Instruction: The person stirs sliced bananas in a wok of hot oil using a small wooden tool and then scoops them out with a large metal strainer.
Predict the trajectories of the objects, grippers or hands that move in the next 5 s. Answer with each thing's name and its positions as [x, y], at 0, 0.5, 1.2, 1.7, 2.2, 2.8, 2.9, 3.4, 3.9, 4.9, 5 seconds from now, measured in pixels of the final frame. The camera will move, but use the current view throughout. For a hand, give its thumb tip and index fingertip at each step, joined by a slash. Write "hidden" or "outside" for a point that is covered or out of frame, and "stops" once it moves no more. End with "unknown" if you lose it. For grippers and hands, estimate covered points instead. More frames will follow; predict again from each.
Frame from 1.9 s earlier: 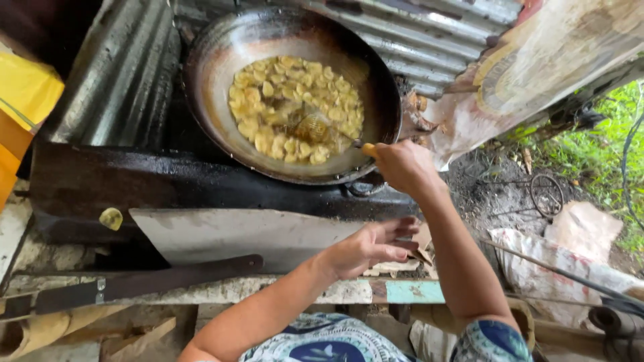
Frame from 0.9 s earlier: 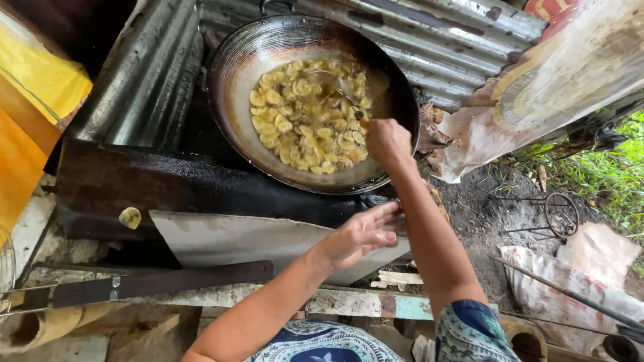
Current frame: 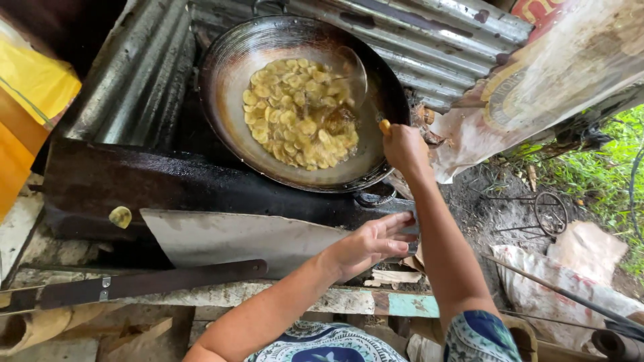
small wire skimmer with wooden handle: [370, 104] [387, 115] [314, 115] [357, 104] [356, 119] [334, 120] [335, 122] [342, 145] [348, 128] [334, 111] [328, 127]
large wire strainer with long dark handle: [52, 296] [52, 296] [52, 296] [52, 296] [52, 296] [52, 296] [52, 296] [50, 296] [49, 302] [33, 315] [20, 313]
left hand: [404, 247]/[417, 218] [409, 252]/[413, 219] [361, 222]/[367, 197] [393, 257]/[409, 228] [397, 248]/[406, 222] [197, 307]/[200, 257] [88, 302]/[78, 284] [132, 280]/[127, 298] [121, 293]/[114, 290] [91, 304]/[59, 305] [72, 314]/[50, 310]
right hand: [385, 132]/[389, 137] [403, 139]/[409, 149] [323, 134]/[319, 143] [378, 144]/[374, 154] [373, 153]/[371, 162] [356, 143]/[356, 141] [363, 148]/[365, 148] [378, 171]/[378, 170] [365, 148]/[365, 147] [358, 131]/[341, 121] [362, 145]/[345, 136]

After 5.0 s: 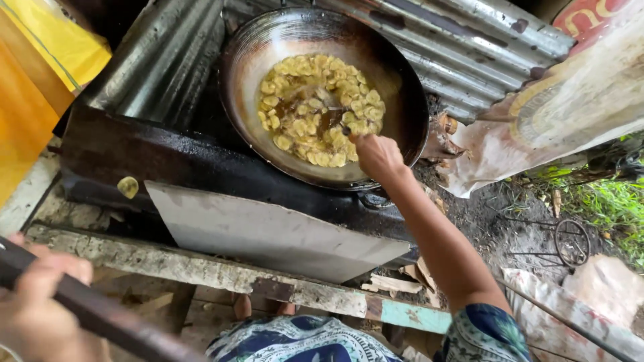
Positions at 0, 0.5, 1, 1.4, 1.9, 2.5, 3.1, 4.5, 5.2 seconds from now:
small wire skimmer with wooden handle: [340, 124] [361, 139] [371, 151] [356, 140] [374, 105] [333, 117] [356, 108] [322, 121] [364, 116]
large wire strainer with long dark handle: [20, 266] [37, 184] [77, 117] [124, 105] [152, 100] [156, 107] [171, 116] [144, 126] [157, 116]
left hand: [66, 274]/[46, 267] [74, 194]/[64, 173] [78, 202]/[86, 192] [110, 199]/[121, 177] [134, 170]/[145, 160] [132, 172]/[143, 168] [146, 183]/[157, 178] [125, 197]/[138, 183] [132, 182]/[145, 172]
right hand: [372, 145]/[356, 135] [397, 163]/[387, 156] [407, 171]/[407, 172] [384, 163]/[379, 162] [386, 138]/[387, 140] [357, 138]/[349, 133] [376, 146]/[379, 141] [333, 141]/[328, 150] [379, 143]/[379, 156]

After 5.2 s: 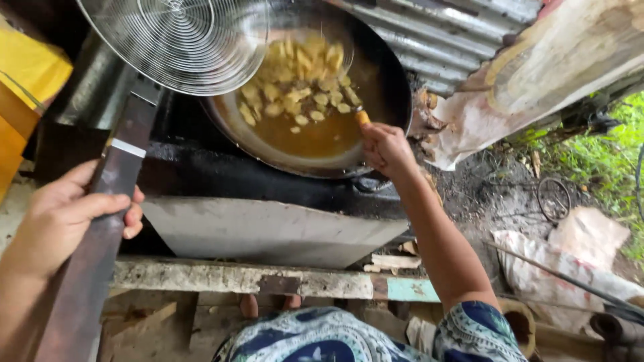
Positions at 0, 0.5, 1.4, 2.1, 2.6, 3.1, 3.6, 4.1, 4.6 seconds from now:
small wire skimmer with wooden handle: [349, 97] [353, 79] [354, 113] [353, 98] [359, 97] [355, 91] [339, 117] [341, 114] [373, 116]
large wire strainer with long dark handle: [135, 121] [131, 109] [132, 117] [137, 117] [143, 123] [152, 116] [143, 123] [139, 128] [138, 134]
left hand: [119, 195]/[131, 183] [120, 184]/[130, 177] [121, 189]/[132, 181] [121, 195]/[133, 177] [125, 201]/[137, 188] [136, 197]/[148, 186] [130, 201]/[142, 188] [122, 212]/[136, 197] [121, 214]/[134, 196]
right hand: [368, 122]/[369, 135] [371, 110]/[374, 109] [373, 126]/[372, 135] [373, 129]/[364, 136] [379, 130]/[370, 136] [370, 114]/[371, 108] [378, 135]/[380, 132] [383, 139]/[379, 129] [400, 131]/[402, 134]

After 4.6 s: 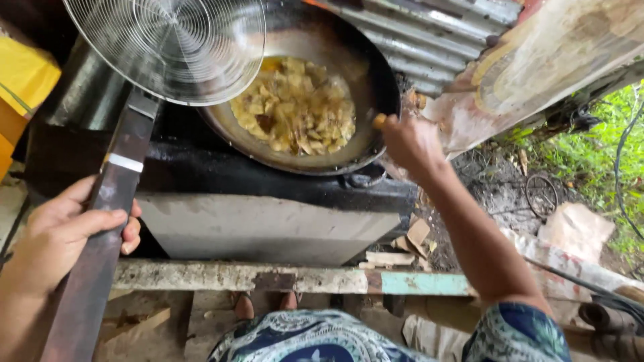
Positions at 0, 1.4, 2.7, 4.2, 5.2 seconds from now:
small wire skimmer with wooden handle: [364, 113] [310, 92] [350, 102] [326, 93] [295, 97]
large wire strainer with long dark handle: [134, 131] [112, 133] [120, 129] [112, 127] [100, 128]
left hand: [118, 210]/[131, 192] [100, 220]/[113, 203] [108, 210]/[121, 192] [99, 208]/[112, 192] [93, 214]/[106, 202]
right hand: [390, 126]/[392, 130] [321, 110]/[322, 120] [367, 127]/[371, 128] [344, 118]/[348, 121] [309, 115]/[305, 124]

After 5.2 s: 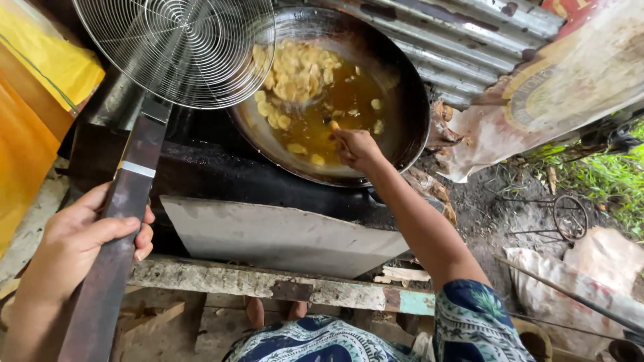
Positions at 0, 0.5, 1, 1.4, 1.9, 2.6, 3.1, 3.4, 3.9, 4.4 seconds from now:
small wire skimmer with wooden handle: [325, 111] [378, 115] [372, 118] [381, 108] [351, 108] [377, 146] [346, 111] [363, 116] [377, 120] [372, 104]
large wire strainer with long dark handle: [146, 138] [160, 136] [163, 134] [167, 132] [164, 136] [161, 131] [149, 136] [153, 129] [169, 137] [168, 131]
left hand: [133, 219]/[144, 208] [138, 214]/[150, 197] [143, 214]/[153, 193] [148, 209]/[162, 193] [145, 212]/[157, 197] [143, 208]/[155, 195] [132, 213]/[144, 200] [136, 210]/[146, 198] [146, 209]/[158, 196] [148, 206]/[160, 190]
right hand: [338, 129]/[333, 138] [399, 150]/[395, 160] [392, 146]/[387, 153] [395, 136]/[398, 136] [373, 131]/[368, 131] [400, 153]/[398, 166] [363, 129]/[361, 138] [382, 143]/[379, 152] [394, 144]/[394, 145] [386, 130]/[389, 132]

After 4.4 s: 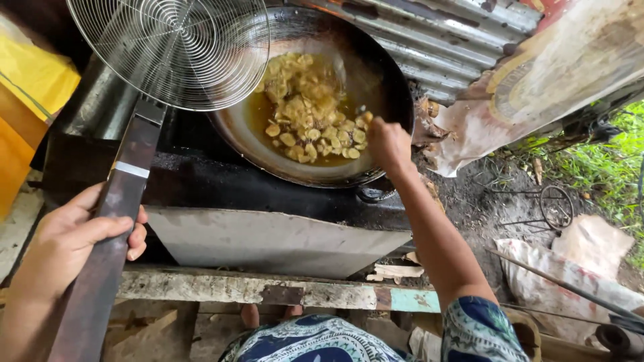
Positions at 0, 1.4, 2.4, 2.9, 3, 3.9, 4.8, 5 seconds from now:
small wire skimmer with wooden handle: [355, 103] [320, 126] [363, 122] [379, 113] [389, 121] [376, 105] [317, 106] [331, 103]
large wire strainer with long dark handle: [141, 139] [132, 141] [148, 149] [144, 149] [144, 150] [131, 146] [118, 151] [127, 150]
left hand: [123, 218]/[136, 200] [118, 222]/[130, 204] [130, 224]/[143, 213] [126, 228]/[140, 209] [126, 227]/[140, 208] [116, 229]/[128, 213] [105, 235]/[119, 219] [110, 231]/[124, 217]
right hand: [370, 128]/[373, 130] [342, 141]/[340, 150] [379, 146]/[383, 148] [395, 143]/[397, 143] [401, 150]/[403, 156] [393, 134]/[396, 141] [330, 121]/[326, 130] [346, 122]/[343, 131]

